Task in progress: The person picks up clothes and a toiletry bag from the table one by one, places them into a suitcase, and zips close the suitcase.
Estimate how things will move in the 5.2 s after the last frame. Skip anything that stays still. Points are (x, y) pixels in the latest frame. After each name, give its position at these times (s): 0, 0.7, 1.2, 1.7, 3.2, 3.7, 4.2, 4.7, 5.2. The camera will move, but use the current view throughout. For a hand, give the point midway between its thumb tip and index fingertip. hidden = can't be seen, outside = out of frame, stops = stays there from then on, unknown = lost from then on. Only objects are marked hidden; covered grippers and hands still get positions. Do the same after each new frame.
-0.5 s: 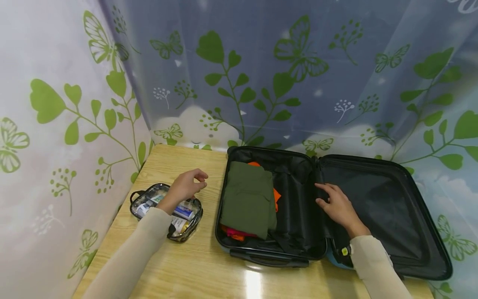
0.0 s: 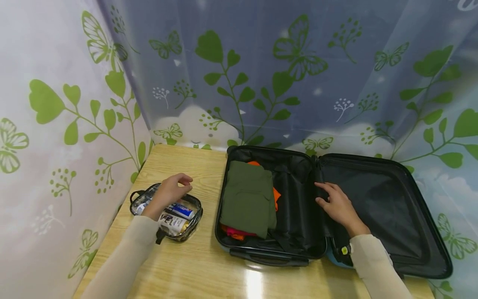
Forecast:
clear toiletry bag with black trim: (167, 212) (167, 212) (167, 212) (169, 212) (180, 202) (179, 202) (178, 202) (180, 199) (183, 197)
left hand: (195, 181) (179, 189) (169, 194) (175, 202) (177, 184) (165, 183) (161, 190) (163, 187) (169, 185)

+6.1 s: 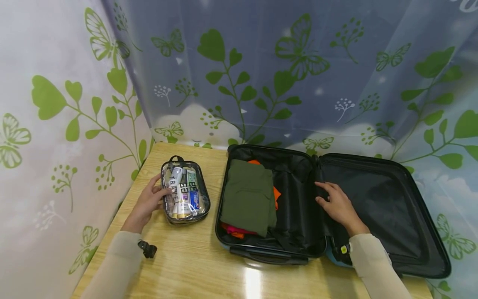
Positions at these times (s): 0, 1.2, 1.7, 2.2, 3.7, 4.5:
clear toiletry bag with black trim: (185, 192) (173, 174) (180, 171) (196, 170) (246, 177) (268, 185)
left hand: (170, 179) (157, 164) (166, 158) (182, 156) (230, 160) (255, 165)

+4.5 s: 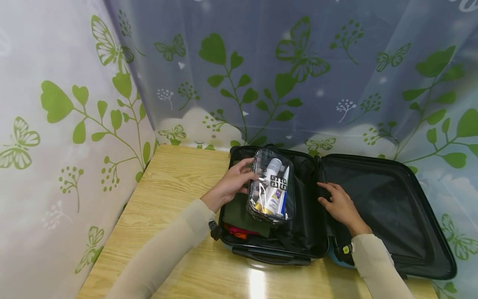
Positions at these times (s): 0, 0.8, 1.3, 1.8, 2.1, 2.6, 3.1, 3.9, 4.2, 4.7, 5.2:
clear toiletry bag with black trim: (270, 186) (276, 190) (287, 196) (294, 199) (296, 201) (296, 203) (295, 203) (291, 204) (285, 202) stops
left hand: (257, 166) (267, 169) (276, 174) (284, 178) (287, 180) (288, 182) (289, 183) (282, 180) (275, 179) (259, 174) (246, 172)

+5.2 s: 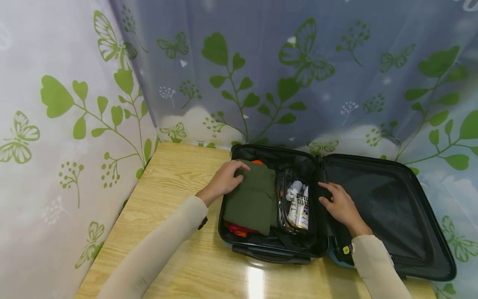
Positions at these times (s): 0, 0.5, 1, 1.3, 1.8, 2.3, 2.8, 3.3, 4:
blue suitcase with black lining: (328, 209) (328, 209) (328, 209) (327, 213) (324, 213) (317, 212) (308, 210) (300, 208) (291, 207)
left hand: (246, 172) (235, 177) (232, 178) (232, 178) (229, 177) (222, 175) (216, 174) (208, 173) (199, 173)
right hand: (315, 187) (315, 191) (316, 192) (315, 191) (313, 191) (307, 189) (299, 188) (292, 187) (283, 185)

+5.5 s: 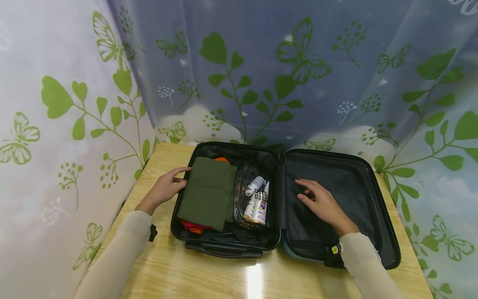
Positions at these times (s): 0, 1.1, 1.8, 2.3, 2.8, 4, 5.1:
right hand: (294, 186) (353, 197) (371, 201) (380, 205) (380, 209) (378, 211) (390, 197)

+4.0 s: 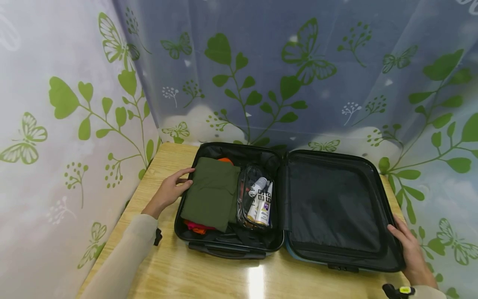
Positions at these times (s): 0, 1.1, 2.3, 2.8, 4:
blue suitcase with black lining: (285, 203) (288, 202) (289, 196) (289, 193) (279, 187)
right hand: (383, 213) (395, 199) (399, 171) (383, 161) (323, 155)

